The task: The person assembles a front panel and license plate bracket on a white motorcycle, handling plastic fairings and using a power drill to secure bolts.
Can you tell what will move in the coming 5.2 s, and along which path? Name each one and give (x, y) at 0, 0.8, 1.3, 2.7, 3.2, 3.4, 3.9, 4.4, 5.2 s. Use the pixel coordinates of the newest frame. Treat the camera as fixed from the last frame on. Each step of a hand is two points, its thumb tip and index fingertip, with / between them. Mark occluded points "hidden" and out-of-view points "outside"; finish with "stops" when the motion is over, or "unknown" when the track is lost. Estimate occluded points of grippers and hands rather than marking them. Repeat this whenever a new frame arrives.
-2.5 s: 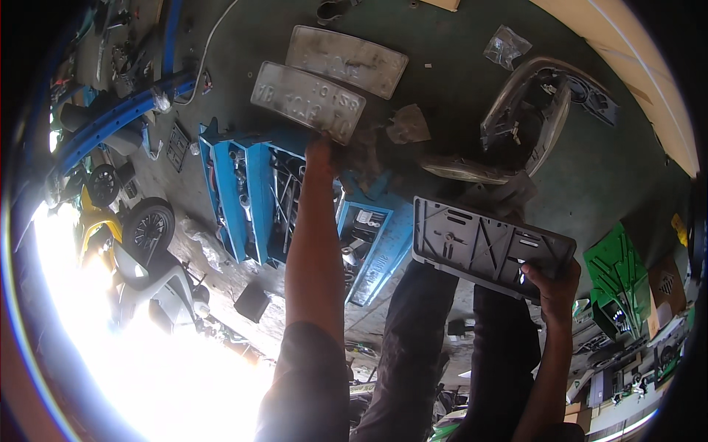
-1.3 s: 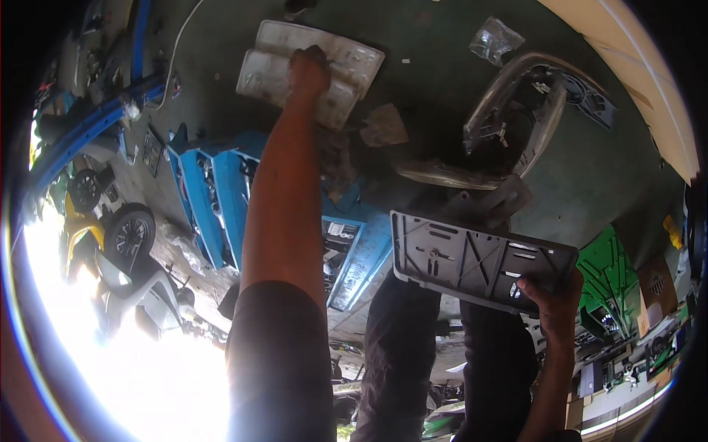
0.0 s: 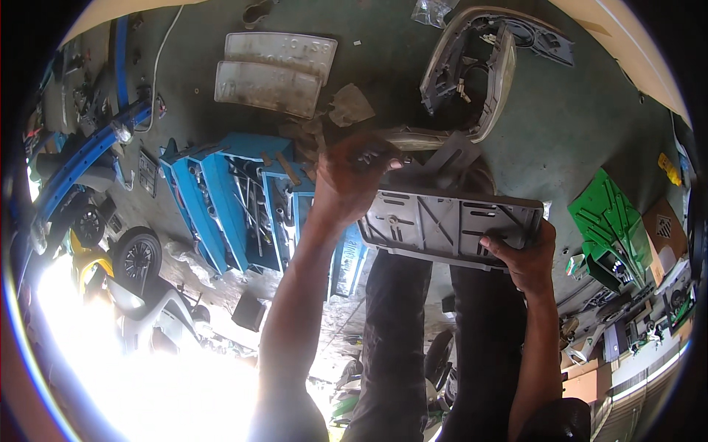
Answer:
black plastic license plate holder with bracket: (451, 228) (435, 285) (446, 322) (336, 291) (325, 292) (328, 280) (312, 275) (305, 274) (301, 271)
left hand: (392, 158)/(395, 153) (381, 241)/(371, 226) (399, 290)/(399, 284) (323, 292)/(326, 291) (320, 291)/(322, 292) (314, 284)/(317, 287) (301, 278)/(305, 278) (297, 275)/(300, 275) (293, 272)/(297, 271)
right hand: (485, 240)/(497, 218) (473, 287)/(481, 261) (480, 322)/(493, 289) (335, 279)/(309, 235) (300, 277)/(294, 248) (250, 231)/(236, 213) (246, 222)/(233, 210) (244, 216)/(229, 205) (213, 169)/(196, 154)

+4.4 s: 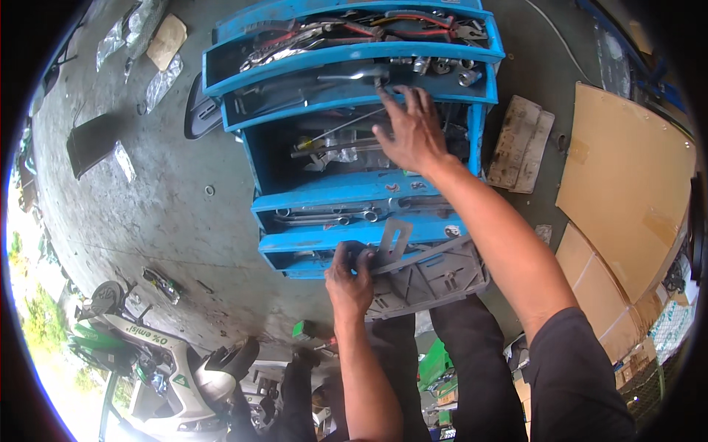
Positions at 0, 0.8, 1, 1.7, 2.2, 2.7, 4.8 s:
black plastic license plate holder with bracket: (424, 278) (430, 276) (429, 276) (430, 275) (447, 272) (450, 269) (446, 326)
left hand: (366, 250)/(363, 251) (373, 247)/(368, 247) (376, 246)/(371, 246) (378, 242)/(372, 241) (398, 233)/(390, 230) (407, 230)/(399, 228) (443, 269)/(434, 262)
right hand: (379, 124)/(387, 92) (447, 76)/(475, 60) (440, 82)/(460, 68) (427, 66)/(441, 37) (424, 49)/(439, 25) (357, 35)/(373, 19) (380, 55)/(364, 42)

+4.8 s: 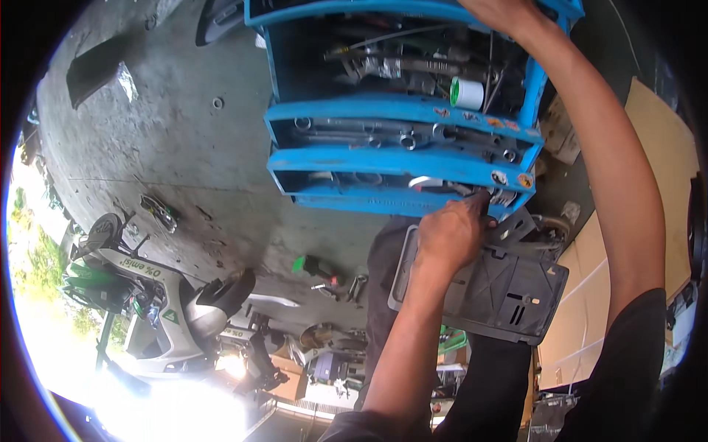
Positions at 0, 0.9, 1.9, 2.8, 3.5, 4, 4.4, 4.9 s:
black plastic license plate holder with bracket: (478, 287) (445, 312) (452, 311) (452, 309) (460, 312) (455, 314) (449, 316) (447, 320)
tool with grey ribbed handle: (429, 185) (429, 185) (429, 185) hidden (431, 199) (393, 190) stops
dark metal ring: (368, 179) (368, 179) (368, 179) (368, 179) (368, 179) (368, 179) (410, 216) hidden
left hand: (487, 220)/(477, 210) (442, 264)/(434, 248) (452, 263)/(440, 254) (435, 261)/(430, 245) (445, 263)/(436, 255) (457, 261)/(451, 250) (457, 270)/(455, 250) (464, 265)/(462, 246)
right hand: outside (488, 203)/(493, 193) (457, 198)/(461, 185) (372, 183)/(366, 157) (445, 255)/(413, 235) (464, 219)/(484, 187) (426, 235)/(421, 215) (374, 221)/(375, 222)

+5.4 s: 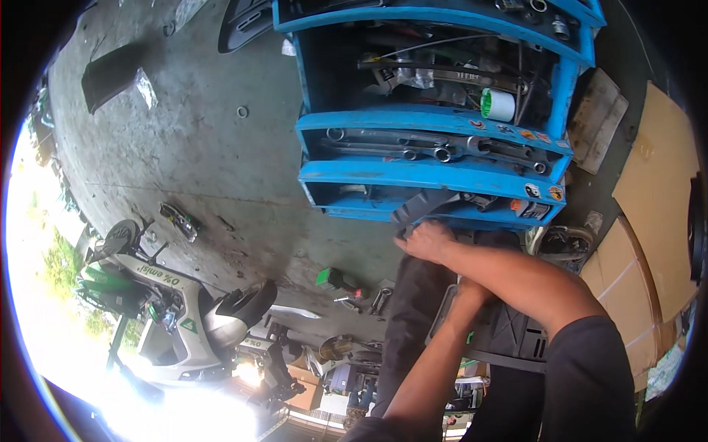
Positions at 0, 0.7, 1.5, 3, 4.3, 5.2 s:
small white cup with green inside: (498, 105) (498, 105) (498, 105) (480, 101) hidden (509, 162)
long thin metal rod with yellow tip: (431, 44) (431, 44) (431, 44) (431, 44) (431, 44) (438, 91)
left hand: (500, 280)/(498, 261) (510, 270)/(508, 251) (505, 275)/(493, 268) (508, 270)/(499, 265) (505, 269)/(495, 264) (517, 267)/(507, 263)
right hand: (412, 243)/(410, 237) (429, 248)/(423, 239) (467, 214)/(470, 201) (494, 100)/(491, 103) (467, 78)/(460, 44) (457, 95)/(453, 69)

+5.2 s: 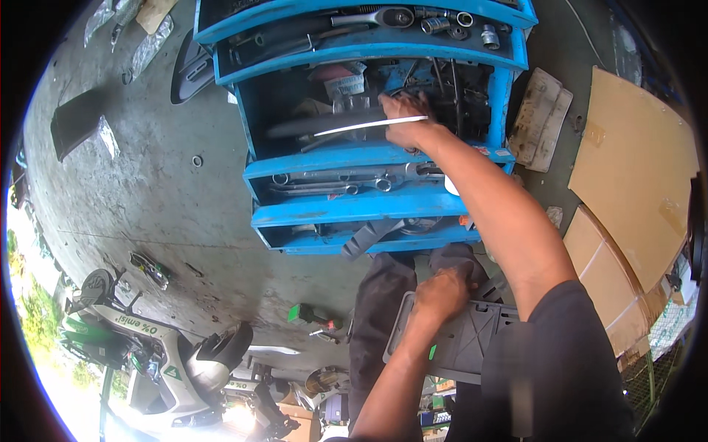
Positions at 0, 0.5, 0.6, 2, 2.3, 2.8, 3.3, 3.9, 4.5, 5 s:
black plastic license plate holder with bracket: (459, 337) (465, 339) (462, 339) (473, 349) (472, 349) (473, 353) (483, 348) (477, 348) (472, 353) (470, 339)
long thin metal rod with yellow tip: (368, 125) (364, 127) (364, 116) (346, 93) stops
left hand: (472, 279)/(462, 277) (471, 278)/(462, 274) (470, 280)/(462, 275) (486, 290)/(481, 284) (480, 289)/(475, 283) (484, 290)/(479, 286) (488, 285)/(484, 280) (484, 287)/(478, 282) (484, 292)/(478, 289) (475, 278)/(461, 265)
right hand: (390, 124)/(384, 98) (376, 117)/(386, 90) (380, 99)/(392, 71) (380, 105)/(389, 71) (436, 114)/(440, 82) (397, 132)/(445, 102) (367, 108)/(352, 98) (327, 118)/(314, 83) (411, 194)/(405, 179) (450, 196)/(449, 185)

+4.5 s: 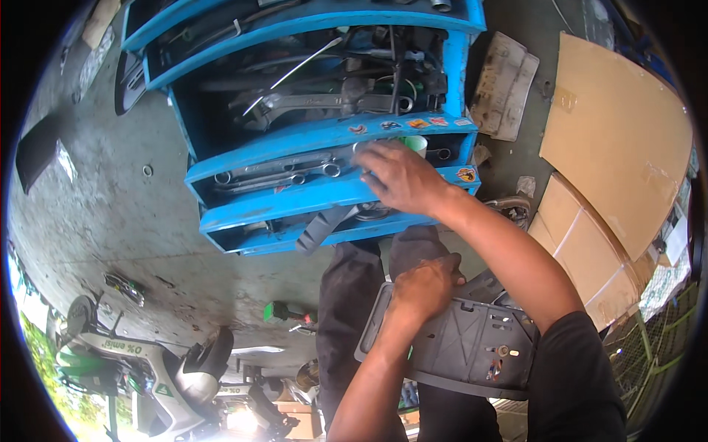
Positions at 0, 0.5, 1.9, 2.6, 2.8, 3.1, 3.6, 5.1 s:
black plastic license plate holder with bracket: (451, 340) (447, 327) (470, 317) (454, 316) (452, 314) (453, 311) (451, 311) (469, 333)
small white cup with green inside: (413, 146) (413, 146) (413, 146) (393, 153) (402, 154) (448, 165) (395, 154) (395, 154)
left hand: (458, 275)/(451, 271) (446, 260)/(429, 247) (445, 270)/(442, 254) (439, 261)/(436, 248) (437, 259)/(438, 244) (434, 255)/(434, 243) (438, 254)/(431, 239) (477, 284)/(485, 277)
right hand: (365, 176)/(357, 160) (406, 174)/(404, 161) (495, 265)/(493, 225) (415, 167)/(400, 147) (411, 156)/(409, 142) (468, 175)/(470, 166) (430, 192)/(432, 174) (475, 291)/(479, 283)

